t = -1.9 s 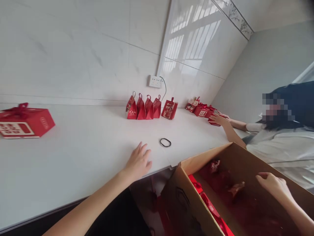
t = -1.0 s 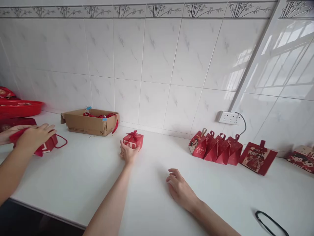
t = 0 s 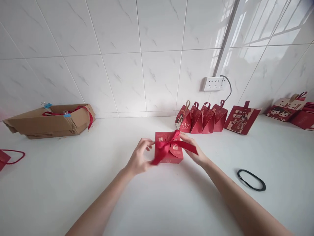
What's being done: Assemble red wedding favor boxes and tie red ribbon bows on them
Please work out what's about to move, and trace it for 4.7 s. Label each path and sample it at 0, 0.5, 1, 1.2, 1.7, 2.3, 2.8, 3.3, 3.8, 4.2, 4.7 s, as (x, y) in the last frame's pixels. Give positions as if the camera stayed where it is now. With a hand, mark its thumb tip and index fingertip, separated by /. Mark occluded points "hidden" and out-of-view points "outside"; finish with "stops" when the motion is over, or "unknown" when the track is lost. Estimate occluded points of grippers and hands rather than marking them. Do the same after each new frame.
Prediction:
red favor box with ribbon bow: (168, 147) (169, 152) (168, 154) (165, 150) (161, 150) (159, 155) (171, 140) (158, 150) (165, 148) (165, 150) (162, 147)
left hand: (160, 160)/(157, 147) (162, 166)/(162, 143) (159, 149)/(156, 155) (155, 145)/(153, 150) (153, 141)/(152, 145) (147, 136)/(151, 141) (151, 145)/(155, 132) (142, 139)/(152, 132) (157, 149)/(154, 135) (158, 149)/(151, 143) (152, 142)/(150, 148)

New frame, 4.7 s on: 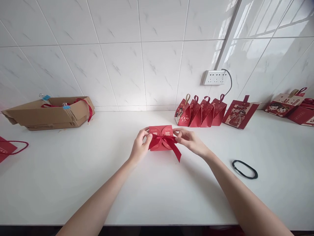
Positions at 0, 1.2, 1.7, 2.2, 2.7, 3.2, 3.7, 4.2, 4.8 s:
left hand: (151, 134)/(149, 140) (162, 138)/(149, 130) (162, 138)/(150, 131) (162, 137)/(150, 131) (163, 139)/(151, 131) (163, 138)/(151, 131) (156, 136)/(145, 130) (155, 138)/(148, 137) (155, 135)/(150, 141)
right hand: (174, 136)/(178, 142) (149, 161)/(149, 166) (149, 163)/(151, 171) (145, 175)/(149, 184) (167, 143)/(168, 134) (169, 133)/(169, 141) (168, 136)/(169, 139) (169, 133)/(172, 140) (172, 132)/(175, 140)

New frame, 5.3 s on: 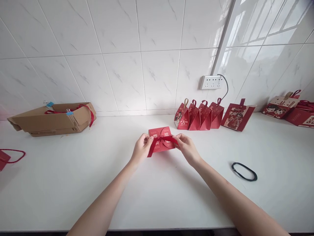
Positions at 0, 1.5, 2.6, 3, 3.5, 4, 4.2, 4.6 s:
left hand: (153, 136)/(150, 143) (158, 139)/(144, 127) (159, 141)/(147, 129) stops
right hand: (173, 135)/(175, 142) (162, 156)/(165, 159) (166, 148)/(169, 155) (165, 151)/(169, 157) (164, 152)/(170, 158) (163, 153)/(168, 159) (164, 160)/(165, 164) (166, 162)/(166, 167)

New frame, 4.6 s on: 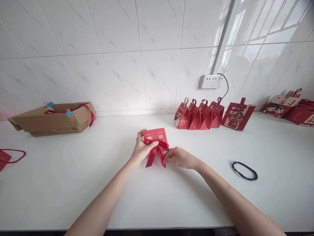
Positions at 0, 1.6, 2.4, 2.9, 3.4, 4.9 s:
left hand: (157, 141)/(146, 131) (158, 144)/(147, 133) (159, 150)/(148, 134) (157, 143)/(147, 132) stops
right hand: (165, 162)/(166, 167) (200, 118)/(198, 136) unknown

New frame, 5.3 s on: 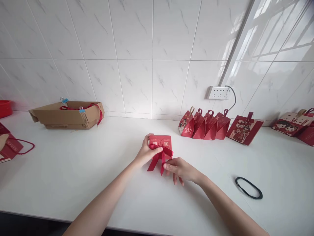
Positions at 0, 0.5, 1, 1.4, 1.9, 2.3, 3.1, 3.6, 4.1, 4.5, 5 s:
left hand: (162, 147)/(154, 136) (162, 147)/(155, 136) (163, 148)/(155, 137) (164, 148)/(156, 136) (163, 143)/(156, 134) (161, 143)/(153, 148) (161, 142)/(156, 143) (166, 149)/(157, 137) stops
right hand: (164, 169)/(166, 175) (161, 167)/(166, 175) (165, 172)/(172, 181) (171, 152)/(177, 159) (178, 146)/(182, 154) (179, 146)/(183, 154) (172, 163)/(178, 135) (171, 162)/(174, 136) (171, 162)/(173, 136) (173, 164)/(174, 137) (170, 164)/(176, 173)

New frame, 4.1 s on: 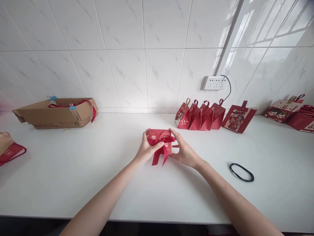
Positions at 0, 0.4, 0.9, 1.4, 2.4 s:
right hand: (167, 154)/(169, 129) (170, 156)/(170, 129) (167, 156)/(173, 164) (165, 159)/(169, 164) (154, 162)/(154, 167)

